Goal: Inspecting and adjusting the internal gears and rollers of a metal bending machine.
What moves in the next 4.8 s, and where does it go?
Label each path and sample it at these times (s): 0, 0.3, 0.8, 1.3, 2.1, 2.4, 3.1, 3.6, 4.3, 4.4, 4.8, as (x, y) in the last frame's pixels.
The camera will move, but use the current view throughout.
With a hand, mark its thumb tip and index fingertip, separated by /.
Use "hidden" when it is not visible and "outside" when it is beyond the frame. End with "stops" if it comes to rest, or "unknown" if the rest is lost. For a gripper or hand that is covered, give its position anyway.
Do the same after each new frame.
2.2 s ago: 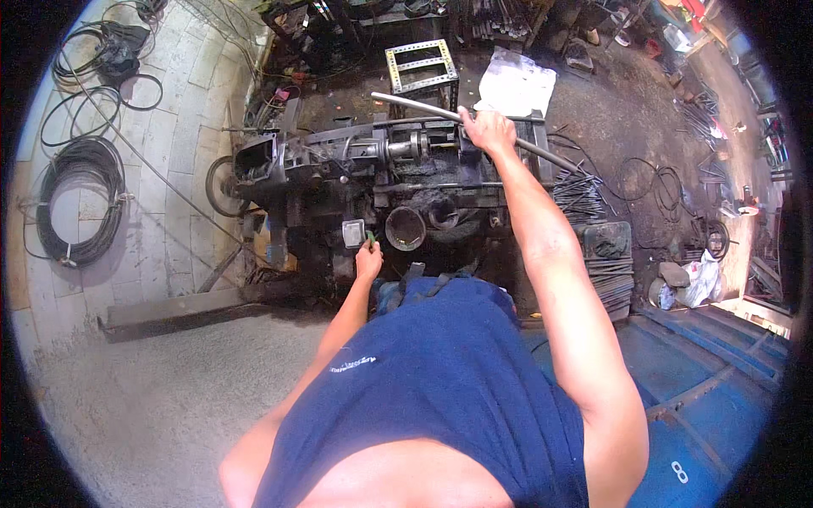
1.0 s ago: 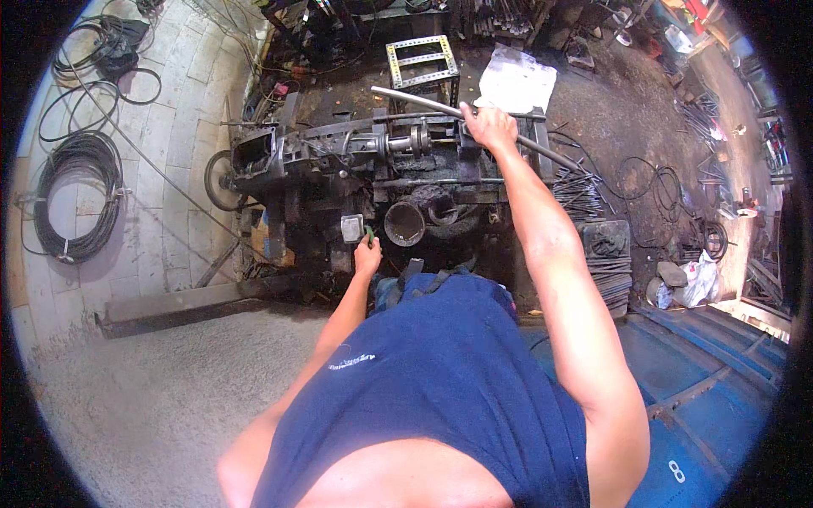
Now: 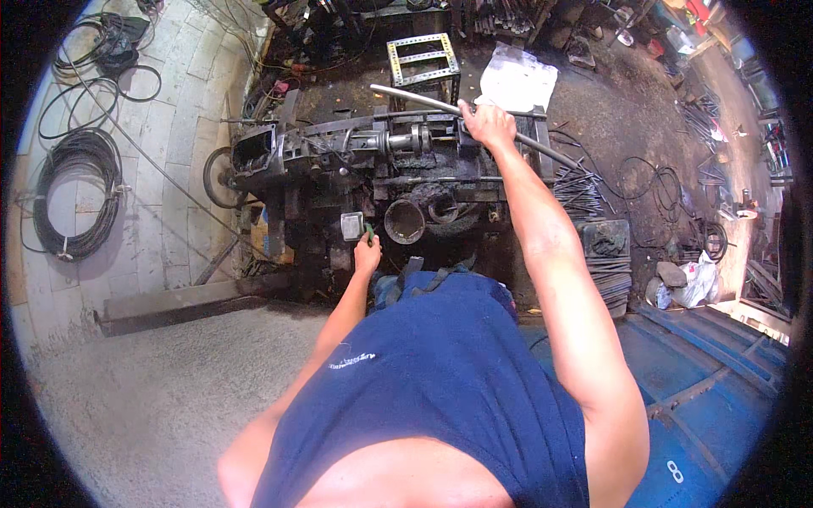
left hand: (376, 235)/(368, 231) (376, 236)/(368, 232) (377, 235)/(369, 231) (376, 236)/(368, 232) (375, 237)/(367, 232) (377, 237)/(369, 233) (384, 251)/(387, 248) (392, 254)/(392, 258) (378, 230)/(384, 242) (380, 235)/(387, 247) (391, 253)/(392, 263)

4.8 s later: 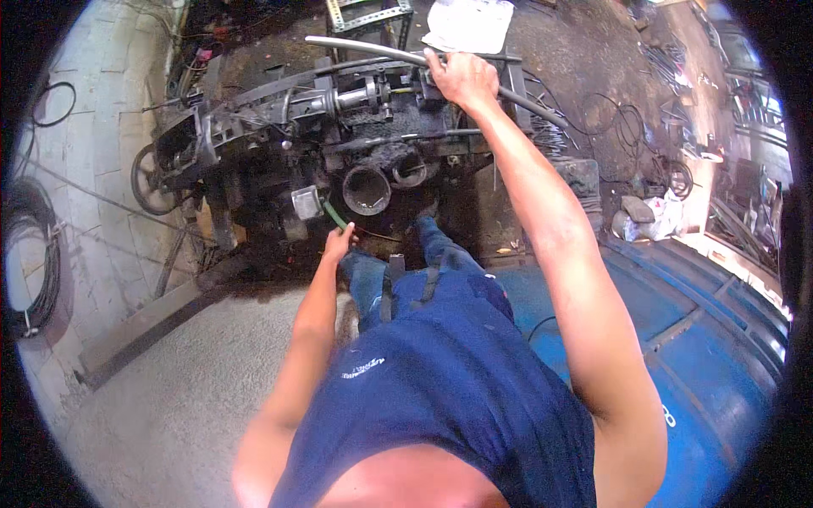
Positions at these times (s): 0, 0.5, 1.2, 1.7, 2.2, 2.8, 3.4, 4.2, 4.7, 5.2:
thin metal rod: hidden hidden (481, 152) (387, 217) (161, 210) (155, 177) (147, 160) (153, 160) (248, 180) (480, 184)
left hand: (353, 222)/(355, 230) (337, 226)/(333, 226) (323, 218)/(324, 224) (217, 191)/(217, 185) (155, 155)/(155, 161) (143, 160)/(141, 164) (160, 142)/(166, 152) (150, 158)/(156, 161) (154, 162)/(139, 166) (303, 195)/(297, 186)
right hand: (425, 54)/(450, 68) (457, 170)/(467, 155) (477, 178)/(479, 174) (445, 182)/(430, 182) (218, 178)/(215, 195) (227, 148)/(250, 145) (213, 118)/(227, 108) (217, 121)/(237, 110) (338, 191)/(356, 200) (489, 213)/(489, 217)

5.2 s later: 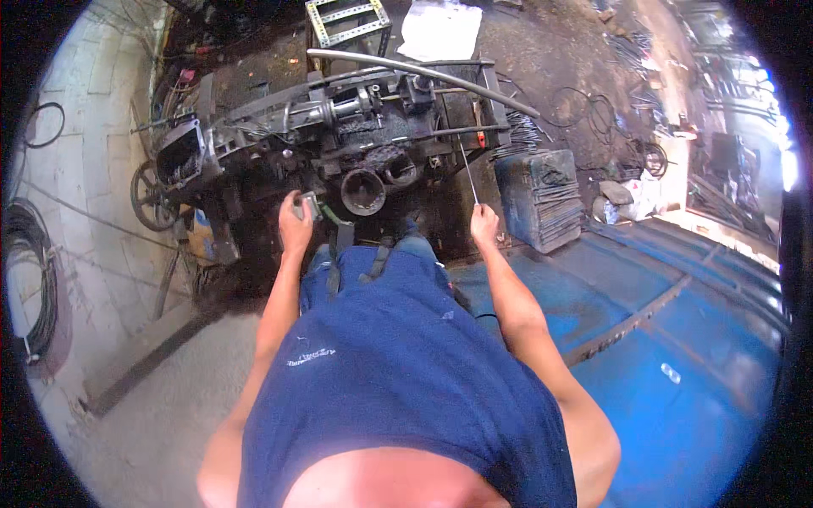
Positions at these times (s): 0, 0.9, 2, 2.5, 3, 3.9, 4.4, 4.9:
thin metal rod: (469, 175) hidden hidden hidden hidden hidden hidden (484, 165)
left hand: (305, 200)/(299, 192) (322, 218)/(329, 220) (319, 209)/(323, 212) (320, 208)/(323, 211) (323, 207)/(327, 209) (331, 208)/(338, 211) (330, 211)/(330, 219) (333, 214)/(323, 215)
right hand: (478, 203)/(478, 208) (424, 169)/(423, 164) (395, 54)/(411, 66) (399, 54)/(413, 63) (402, 53)/(418, 62) (416, 56)/(431, 58) (405, 52)/(420, 58) (404, 55)/(419, 65)

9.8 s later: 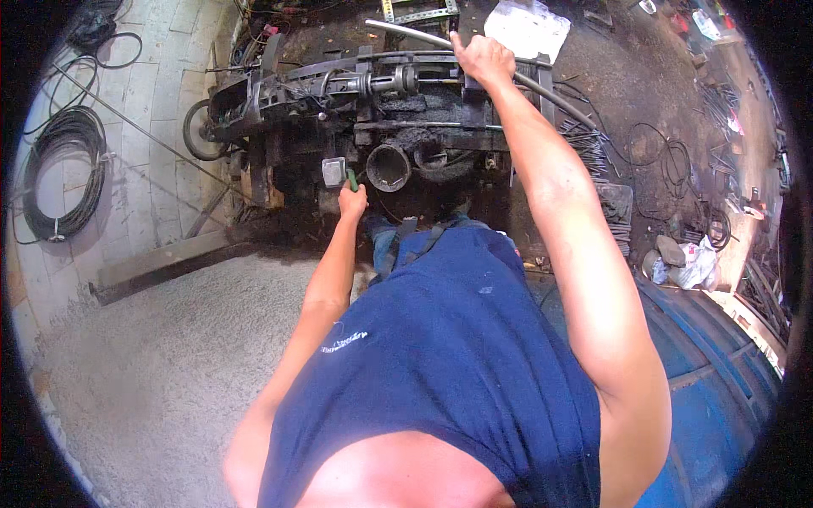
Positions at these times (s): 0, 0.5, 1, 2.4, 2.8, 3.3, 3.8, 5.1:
long metal handle bar: (488, 62) (490, 63) (492, 62) (494, 62) (503, 63) (505, 62) (503, 59) (520, 67)
green switch lever: (352, 179) (352, 178) (353, 179) (352, 178) (352, 179) (354, 182) (364, 191) (361, 188)
left hand: (361, 184)/(357, 181) (362, 184)/(355, 181) (362, 185)/(355, 182) (361, 185)/(358, 184) (361, 184)/(355, 184) (361, 192)/(358, 187) (374, 198)/(368, 198) (436, 35)/(444, 8)
right hand: (453, 36)/(475, 52) (456, 37)/(478, 52) (458, 37)/(480, 52) (463, 36)/(486, 51) (475, 36)/(496, 51) (478, 37)/(498, 52) (483, 39)/(506, 56) (561, 104)/(570, 103)

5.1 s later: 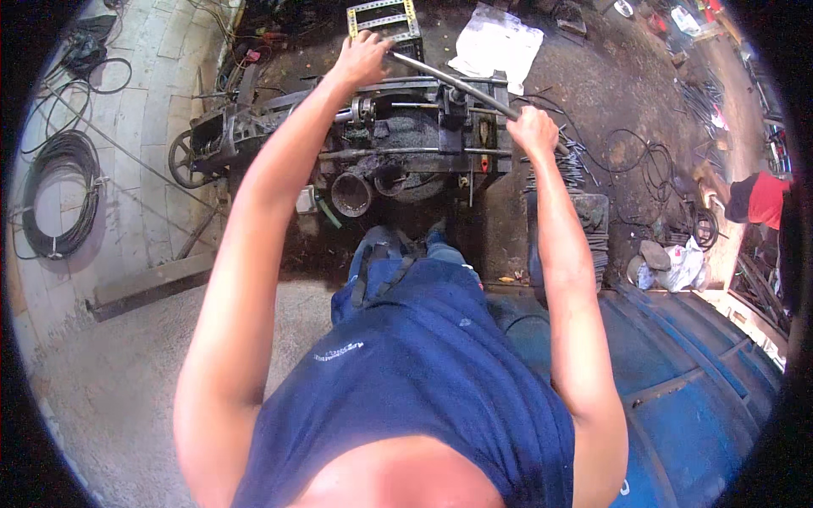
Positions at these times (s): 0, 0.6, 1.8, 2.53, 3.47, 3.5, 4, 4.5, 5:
long metal handle bar: (467, 89) (458, 94) (443, 84) stops
short steel rod workpiece: (426, 105) hidden hidden hidden (481, 112) (483, 112) (490, 159) (421, 126) (408, 143)
left hand: (385, 66)/(392, 39) (399, 61)/(382, 66) (367, 266)/(380, 266) (372, 263)/(381, 268) (381, 284)/(388, 296) (383, 282)/(389, 295) (387, 256)/(391, 264) (332, 250)/(339, 256) (332, 252)/(340, 259)
right hand: (513, 121)/(523, 118) (520, 134)/(524, 125) (354, 84)/(371, 94) (465, 94)/(477, 79) (497, 117)/(503, 112) (505, 120)/(511, 114) (514, 169)/(519, 169) (430, 144)/(436, 151) (424, 158)/(435, 166)

